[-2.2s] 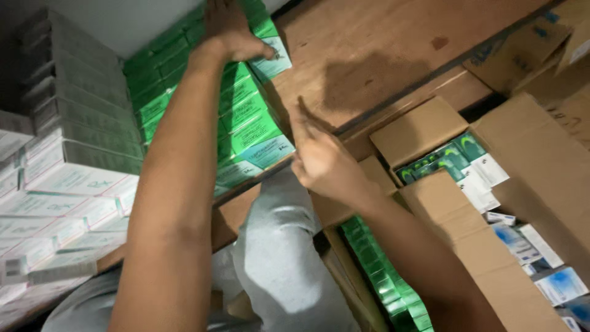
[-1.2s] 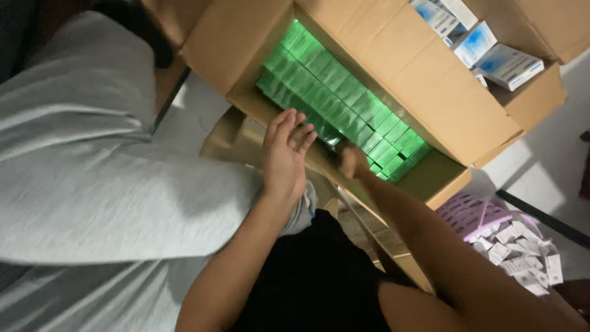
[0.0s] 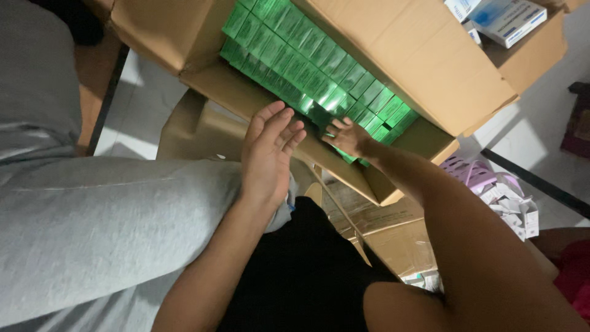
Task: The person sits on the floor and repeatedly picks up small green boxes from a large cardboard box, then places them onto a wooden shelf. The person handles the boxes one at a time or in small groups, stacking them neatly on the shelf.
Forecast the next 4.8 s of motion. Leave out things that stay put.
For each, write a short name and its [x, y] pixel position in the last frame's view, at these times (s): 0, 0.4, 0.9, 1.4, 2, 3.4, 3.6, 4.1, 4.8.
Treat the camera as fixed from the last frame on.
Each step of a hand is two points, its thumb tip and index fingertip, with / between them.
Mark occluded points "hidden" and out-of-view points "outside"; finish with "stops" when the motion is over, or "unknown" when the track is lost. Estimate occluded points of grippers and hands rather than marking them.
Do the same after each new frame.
bunch of green ceftriaxone boxes: hidden hidden [328, 130] [311, 175] [266, 143] [268, 90] [277, 87] [265, 97] [296, 100]
left hand: [284, 114]/[282, 104] [284, 118]/[282, 107] [280, 112]/[266, 87] [267, 166]/[301, 119] [227, 165]/[266, 113] [257, 147]/[210, 100] [258, 149]/[212, 98] [285, 156]/[182, 103] [196, 139]/[215, 110]
right hand: [342, 149]/[322, 136] [336, 148]/[313, 130] [356, 163]/[321, 93] [349, 265]/[271, 173] [303, 172]/[323, 103] [257, 161]/[320, 61] [271, 161]/[326, 49] [292, 151]/[313, 40] [359, 166]/[369, 21]

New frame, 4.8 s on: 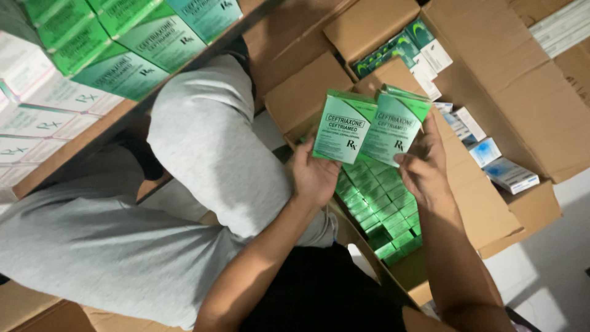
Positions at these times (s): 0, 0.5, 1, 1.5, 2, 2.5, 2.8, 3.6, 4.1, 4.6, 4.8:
bunch of green ceftriaxone boxes: [371, 127] [367, 130] [369, 128] [370, 140] [363, 134] [366, 131] [349, 138] outside outside outside outside
left hand: [308, 139]/[323, 129] [353, 159]/[325, 120] [338, 149]/[323, 127] [341, 152]/[325, 128] [353, 165]/[322, 128] [333, 154]/[310, 127] [340, 165]/[312, 129] [230, 3]/outside [221, 41]/outside [225, 39]/outside [227, 39]/outside
right hand: [398, 162]/[411, 99] [398, 170]/[416, 97] [401, 162]/[424, 98] [394, 171]/[414, 103] [370, 172]/[399, 112] [383, 152]/[423, 93] [369, 173]/[378, 106] outside outside outside outside

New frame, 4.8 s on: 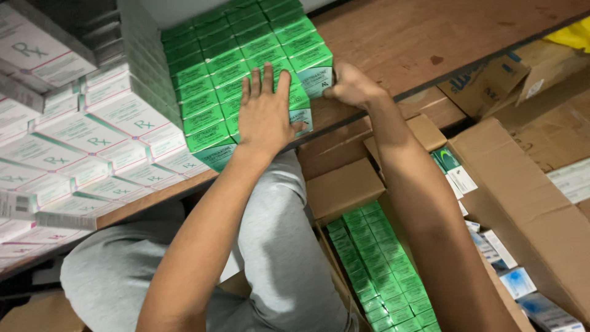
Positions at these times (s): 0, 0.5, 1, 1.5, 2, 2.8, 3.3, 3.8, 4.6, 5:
left hand: [303, 128]/[283, 71] [410, 192]/[379, 146] [392, 233]/[394, 237] [397, 235]/[397, 233] [399, 240]/[390, 228] [398, 244]/[387, 231] [395, 245]/[382, 231] [384, 239]/[371, 228] [366, 230]/[357, 223] [366, 223]/[358, 217]
right hand: [324, 95]/[317, 76] [410, 209]/[418, 175] [394, 329]/[392, 318] outside/[396, 327] outside outside [386, 328]/[378, 312] outside/[372, 312] [379, 307]/[376, 290] [387, 328]/[382, 314]

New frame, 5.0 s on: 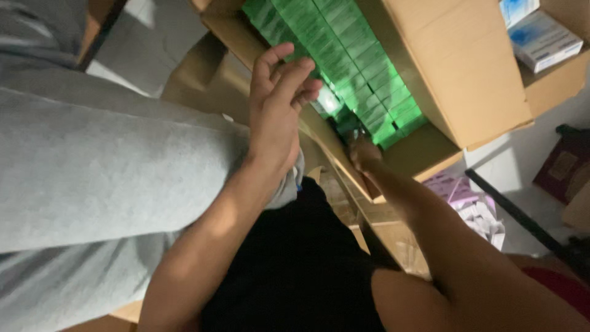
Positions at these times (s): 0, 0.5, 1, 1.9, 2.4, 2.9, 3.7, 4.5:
left hand: [306, 70]/[294, 52] [309, 80]/[299, 64] [317, 90]/[307, 76] [366, 141]/[347, 98] unknown
right hand: [352, 151]/[349, 137] [340, 138]/[340, 131] [310, 111]/[308, 108] [353, 169]/[359, 120] unknown

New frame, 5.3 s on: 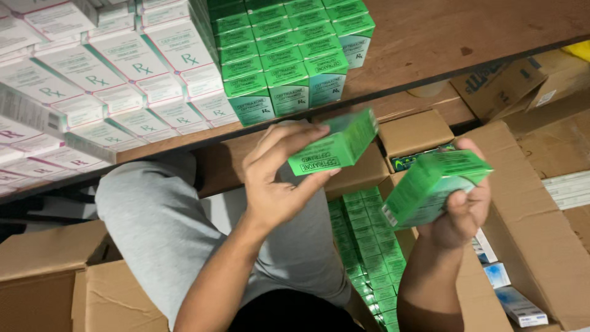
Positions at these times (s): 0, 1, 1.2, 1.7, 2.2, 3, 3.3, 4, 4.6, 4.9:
bunch of green ceftriaxone boxes: [406, 175] [369, 245] [383, 220] [386, 70] [375, 71] [369, 54] stops
left hand: [333, 170]/[317, 136] [354, 236]/[368, 187] [361, 171]/[363, 142] [362, 111]/[359, 46] [349, 101]/[343, 40] [360, 98]/[356, 43] [369, 109]/[366, 40] [380, 195]/[378, 193] [384, 197]/[384, 195] [384, 199]/[384, 197]
right hand: [461, 199]/[462, 151] [392, 248]/[376, 211] [383, 220]/[396, 185] [378, 77]/[392, 42] [369, 102]/[364, 69] outside outside [382, 278]/[390, 256] [378, 295]/[400, 279] [380, 293]/[404, 282]

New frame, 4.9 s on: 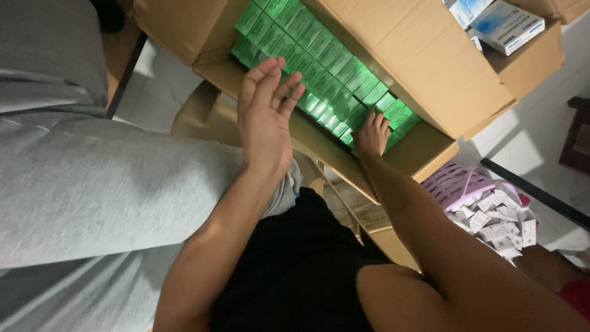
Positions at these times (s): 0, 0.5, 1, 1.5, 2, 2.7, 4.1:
bunch of green ceftriaxone boxes: [367, 127] [361, 126] [366, 128] [224, 252] hidden hidden hidden
left hand: [271, 75]/[273, 63] [275, 73]/[276, 62] [290, 77]/[277, 58] [264, 247]/[134, 272] outside unknown
right hand: [351, 134]/[373, 107] [344, 135]/[367, 114] [353, 142]/[377, 114] [256, 271]/[310, 226] unknown

